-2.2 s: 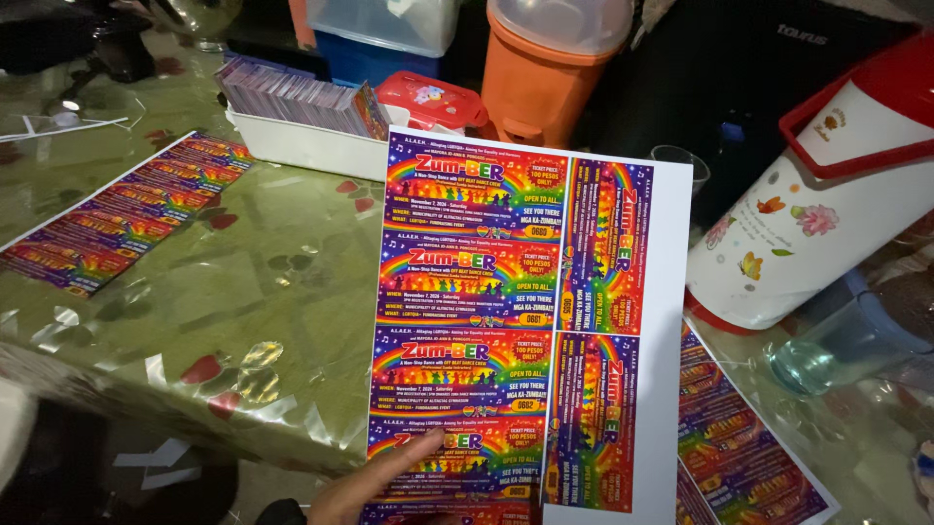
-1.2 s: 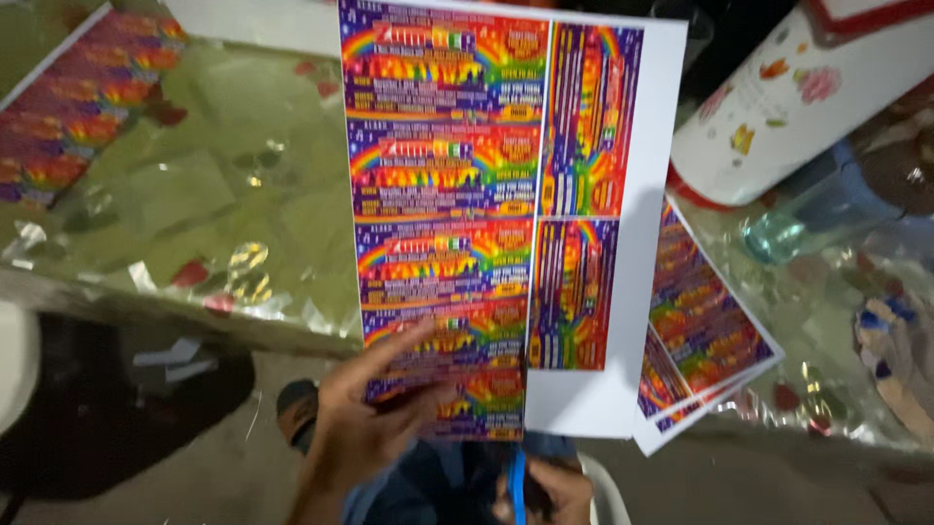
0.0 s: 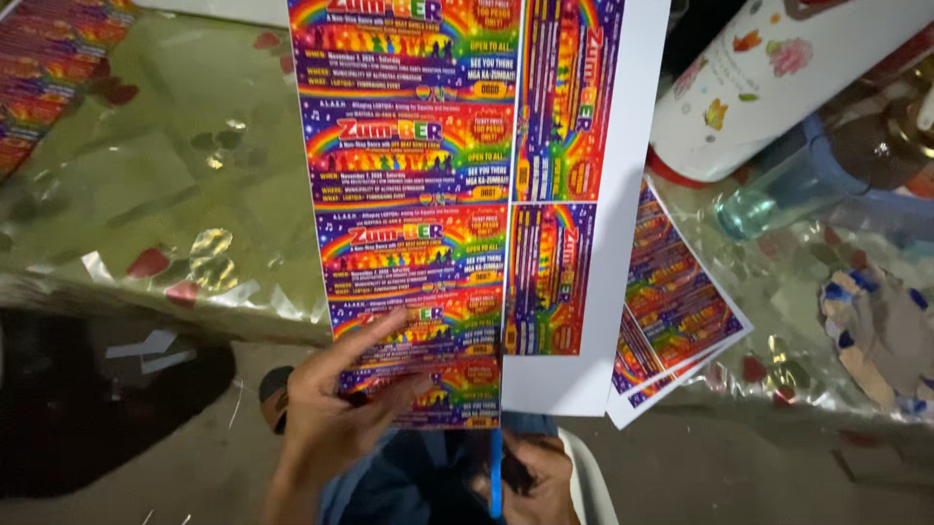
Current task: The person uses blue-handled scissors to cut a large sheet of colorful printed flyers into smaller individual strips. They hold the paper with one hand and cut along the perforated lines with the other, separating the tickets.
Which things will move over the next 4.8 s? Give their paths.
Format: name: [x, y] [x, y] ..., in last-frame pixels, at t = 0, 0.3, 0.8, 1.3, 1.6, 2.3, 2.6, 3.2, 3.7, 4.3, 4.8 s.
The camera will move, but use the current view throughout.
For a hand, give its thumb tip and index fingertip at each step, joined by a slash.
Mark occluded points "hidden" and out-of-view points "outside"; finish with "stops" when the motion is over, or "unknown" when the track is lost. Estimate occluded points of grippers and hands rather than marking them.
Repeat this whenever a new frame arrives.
sheet of colorful printed tickets: [479, 230] [485, 217] [492, 234] [477, 242] [475, 239] [471, 245] [469, 240] [455, 218] [434, 92] [448, 229] [450, 242]
blue-handled scissors: [498, 437] [499, 417] [504, 430] [497, 427] [501, 429] [495, 434] [495, 434] [485, 415] [480, 340] [480, 418] [481, 422]
left hand: [421, 385]/[402, 316] [426, 371]/[406, 302] [435, 381]/[420, 312] [425, 334]/[426, 298] [425, 335]/[426, 291] [418, 342]/[417, 294] [417, 340]/[418, 288] [402, 317]/[401, 263] [372, 232]/[358, 152] [400, 324]/[399, 267] [404, 333]/[403, 282]
right hand: [475, 476]/[486, 435] [479, 453]/[485, 417] [479, 468]/[491, 421] [479, 461]/[486, 424] [481, 469]/[483, 437] [476, 476]/[475, 442] [475, 475]/[473, 442] [469, 468]/[462, 432] [459, 403]/[456, 360] [462, 468]/[463, 436] [462, 465]/[464, 430]

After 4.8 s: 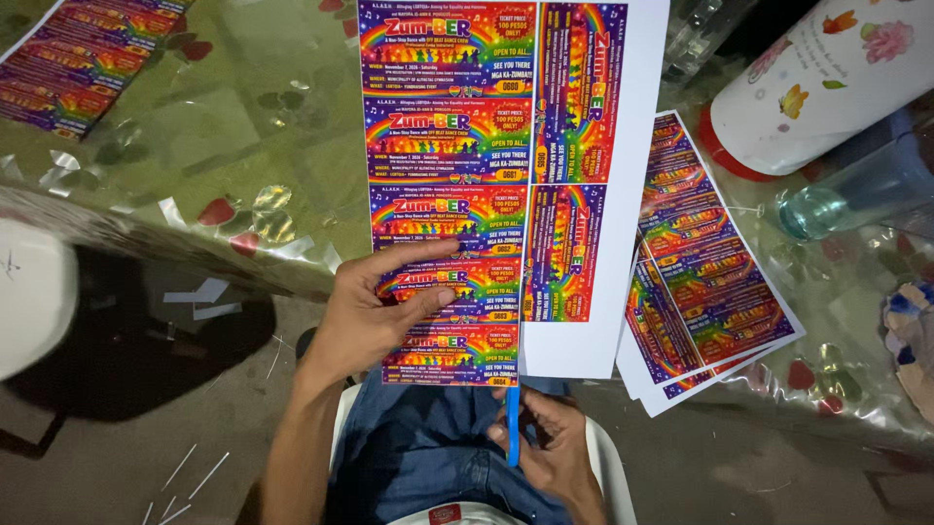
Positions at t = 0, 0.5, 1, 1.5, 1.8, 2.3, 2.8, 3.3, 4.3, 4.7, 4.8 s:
sheet of colorful printed tickets: [504, 210] [506, 213] [504, 213] [508, 213] [510, 212] [499, 224] [477, 255] [466, 292] [460, 303] stops
blue-handled scissors: [514, 392] [514, 390] [516, 391] [517, 393] [517, 394] [520, 402] [508, 424] [497, 464] stops
left hand: [452, 295]/[454, 246] [453, 299]/[456, 249] [452, 300]/[457, 250] [454, 301]/[457, 251] [455, 301]/[459, 252] [460, 305]/[460, 252] [445, 321]/[444, 262] [431, 345]/[430, 308] [424, 356]/[427, 316] stops
right hand: [493, 430]/[496, 398] [494, 429]/[499, 394] [495, 428]/[500, 397] [496, 428]/[502, 396] [498, 425]/[502, 395] [499, 434]/[504, 403] [491, 466]/[490, 443] [479, 505]/[480, 479] [473, 508]/[475, 487] [471, 499]/[473, 473] [474, 500]/[476, 476]

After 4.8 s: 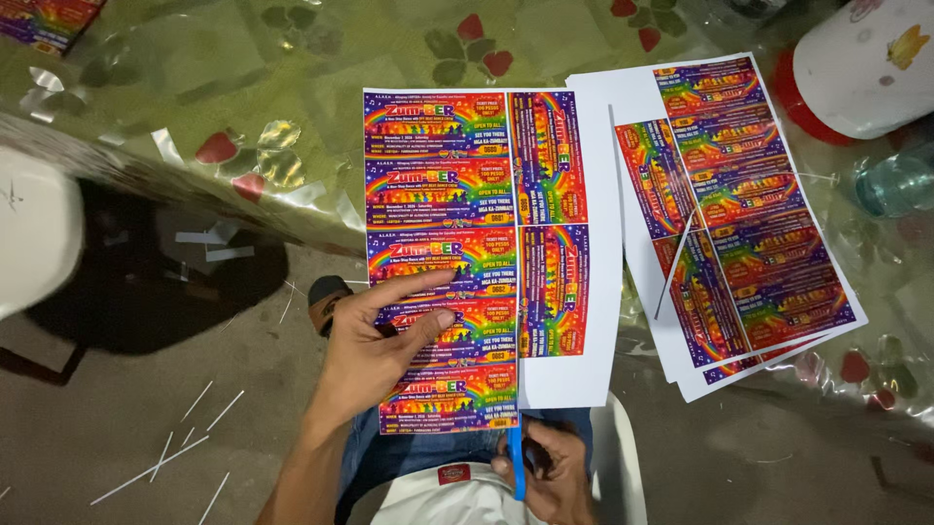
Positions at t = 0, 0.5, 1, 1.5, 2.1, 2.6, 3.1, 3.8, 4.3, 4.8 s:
sheet of colorful printed tickets: [493, 260] [491, 262] [483, 258] [490, 266] [484, 260] [485, 264] [505, 225] [511, 208] [539, 181] [528, 107]
blue-handled scissors: [517, 429] [519, 438] [515, 439] [515, 428] [515, 436] [514, 437] [538, 431] [539, 409] [541, 356] [550, 344]
left hand: [451, 318]/[453, 277] [450, 319]/[452, 276] [448, 316]/[448, 270] [450, 323]/[450, 274] [446, 320]/[449, 276] [447, 321]/[443, 268] [443, 302]/[436, 251] [450, 265]/[451, 212] [470, 243]/[470, 181] [458, 197]/[451, 119]
right hand: [496, 458]/[497, 435] [497, 460]/[500, 444] [499, 465]/[501, 458] [496, 457]/[504, 450] [497, 464]/[503, 457] [501, 469]/[500, 456] [545, 463]/[503, 441] [537, 501]/[522, 448] [511, 409]/[508, 368] [517, 335]/[521, 283]

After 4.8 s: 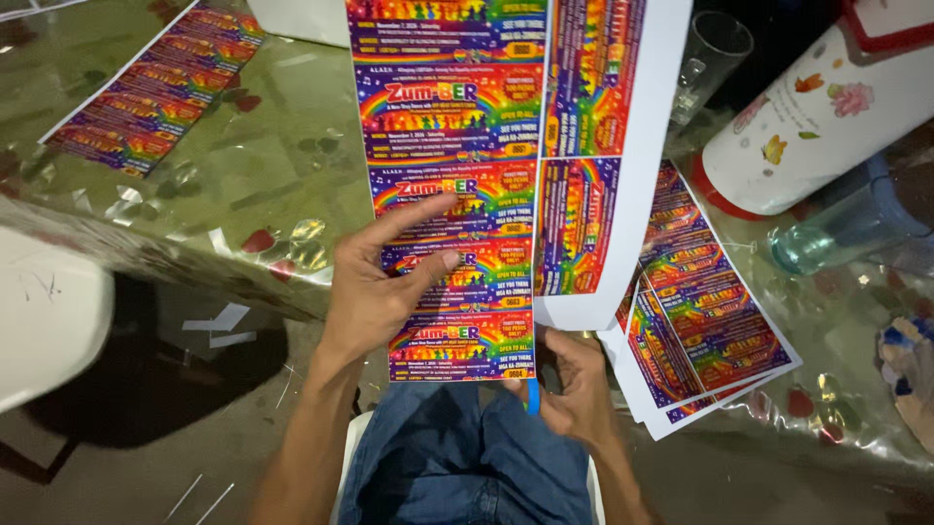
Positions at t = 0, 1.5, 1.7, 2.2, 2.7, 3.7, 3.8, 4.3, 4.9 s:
blue-handled scissors: [533, 382] [530, 387] [529, 388] [526, 392] [528, 402] [532, 393] stops
right hand: [505, 375]/[506, 331] [501, 376]/[509, 338] [499, 376]/[507, 337] [499, 372]/[507, 342] [504, 374]/[513, 328] [505, 384]/[510, 350] [503, 384]/[508, 352] [501, 381]/[510, 350] [507, 375]/[511, 338]

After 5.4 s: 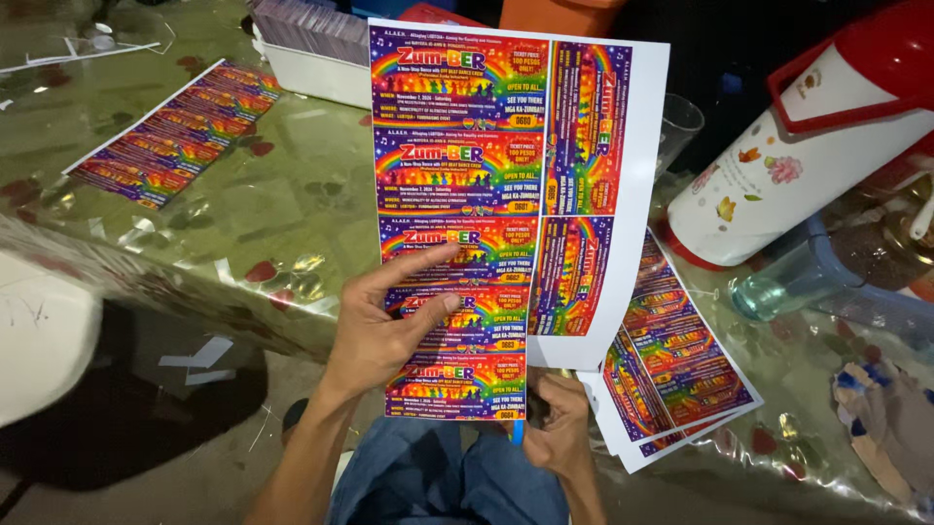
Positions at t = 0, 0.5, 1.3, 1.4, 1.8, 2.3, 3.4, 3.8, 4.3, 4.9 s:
sheet of colorful printed tickets: [512, 245] [514, 246] [511, 246] [511, 245] [517, 257] [517, 257] [516, 259] [517, 261] [509, 270] [513, 280]
left hand: [457, 300]/[456, 249] [459, 302]/[457, 251] [459, 305]/[456, 251] [458, 305]/[455, 250] [464, 313]/[461, 260] [463, 313]/[462, 261] [461, 315]/[461, 262] [462, 315]/[460, 262] [459, 284]/[454, 228] [467, 292]/[467, 241]
right hand: [499, 407]/[505, 371] [502, 409]/[507, 376] [511, 420]/[510, 384] [514, 419]/[513, 379] [522, 406]/[512, 366] [511, 406]/[511, 361] [504, 404]/[505, 367] [505, 401]/[505, 370] [511, 414]/[508, 375] [509, 402]/[504, 364]

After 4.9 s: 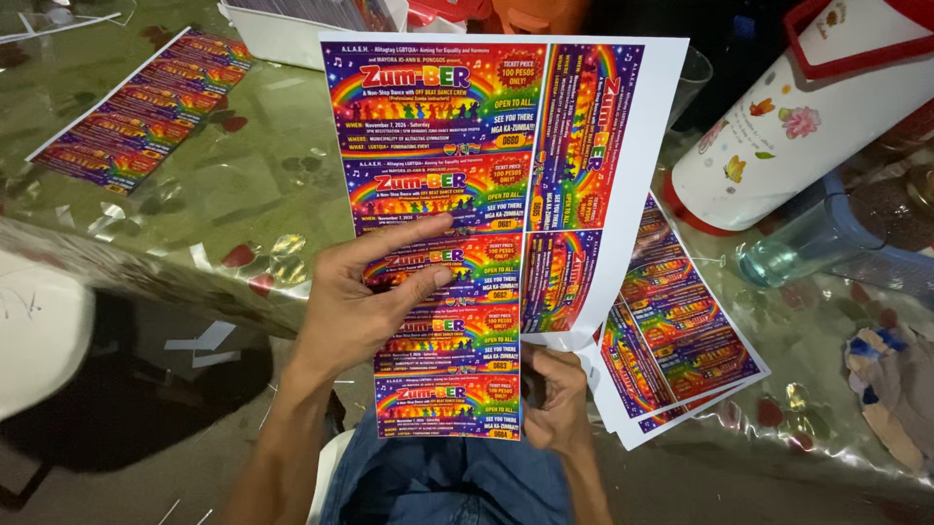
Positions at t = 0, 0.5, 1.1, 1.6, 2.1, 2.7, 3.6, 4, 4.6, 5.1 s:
right hand: [502, 384]/[495, 345] [494, 385]/[498, 343] [492, 385]/[497, 347] [491, 385]/[495, 346] [503, 403]/[502, 350] [507, 389]/[499, 350] [497, 384]/[497, 347] stops

